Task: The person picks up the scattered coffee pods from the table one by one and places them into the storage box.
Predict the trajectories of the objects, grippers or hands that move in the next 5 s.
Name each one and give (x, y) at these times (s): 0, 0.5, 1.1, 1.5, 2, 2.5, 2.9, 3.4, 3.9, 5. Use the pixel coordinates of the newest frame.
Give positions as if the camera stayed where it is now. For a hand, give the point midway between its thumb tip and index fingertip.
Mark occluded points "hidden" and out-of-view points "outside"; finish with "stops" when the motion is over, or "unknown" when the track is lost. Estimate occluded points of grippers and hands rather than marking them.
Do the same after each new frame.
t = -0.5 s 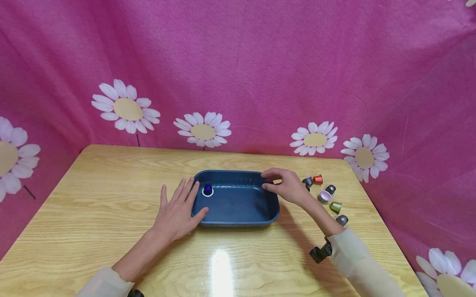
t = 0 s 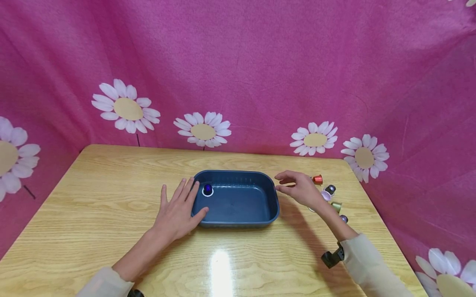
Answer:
right hand: (277, 181) (287, 183) (303, 188) (312, 194) (316, 196) (316, 200) (314, 201) stops

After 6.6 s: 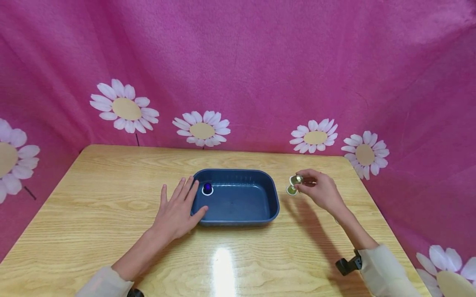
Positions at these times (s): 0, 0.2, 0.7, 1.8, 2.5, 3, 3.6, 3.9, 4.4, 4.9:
green coffee pod: (296, 180) (294, 178) (287, 174) (262, 170) (243, 173) (235, 176) (230, 180) (228, 182) (223, 183) (221, 185)
right hand: (296, 179) (294, 178) (287, 174) (262, 170) (245, 174) (238, 177) (232, 180) (230, 181) (226, 183) (224, 185)

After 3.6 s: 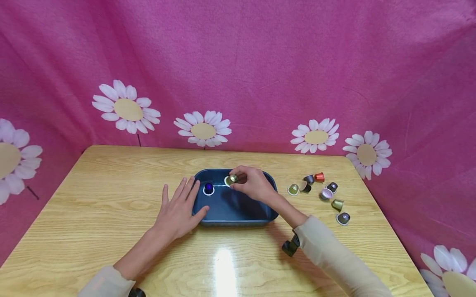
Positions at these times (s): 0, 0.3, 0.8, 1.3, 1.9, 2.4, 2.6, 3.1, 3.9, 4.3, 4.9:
green coffee pod: (231, 180) (229, 182) (224, 183) (222, 185) (221, 186) (219, 187) stops
right hand: (233, 180) (231, 181) (227, 183) (225, 185) (224, 186) (222, 186) (222, 186) (222, 187) (222, 188) (221, 188) (231, 178)

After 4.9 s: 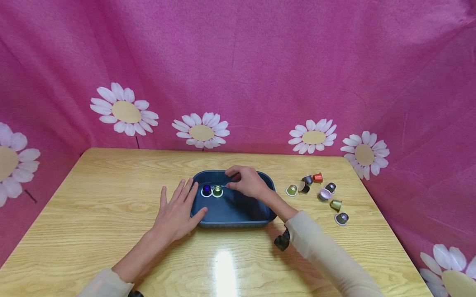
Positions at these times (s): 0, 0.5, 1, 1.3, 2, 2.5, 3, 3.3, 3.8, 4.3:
right hand: (229, 179) (249, 169) (271, 168) (281, 171) (293, 178) (294, 181) (292, 184) (291, 186) (288, 189) (288, 190)

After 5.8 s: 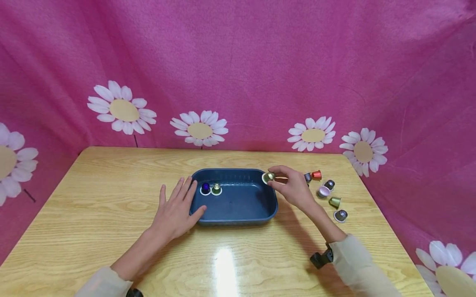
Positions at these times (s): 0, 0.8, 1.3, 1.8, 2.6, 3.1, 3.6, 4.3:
green coffee pod: (268, 177) (243, 183) (235, 188) (229, 189) stops
right hand: (270, 176) (246, 182) (237, 186) (231, 188) (230, 191) (230, 191) (230, 190) (244, 182)

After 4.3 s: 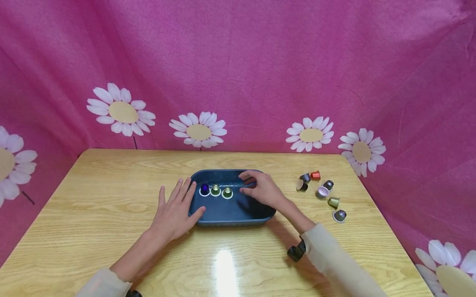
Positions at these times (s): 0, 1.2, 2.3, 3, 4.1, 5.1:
dark gray coffee pod: (340, 215) (340, 215) (340, 215) (340, 215) (340, 214) (333, 203)
right hand: (243, 183) (301, 177) (337, 196) (337, 205) (335, 209) (329, 199)

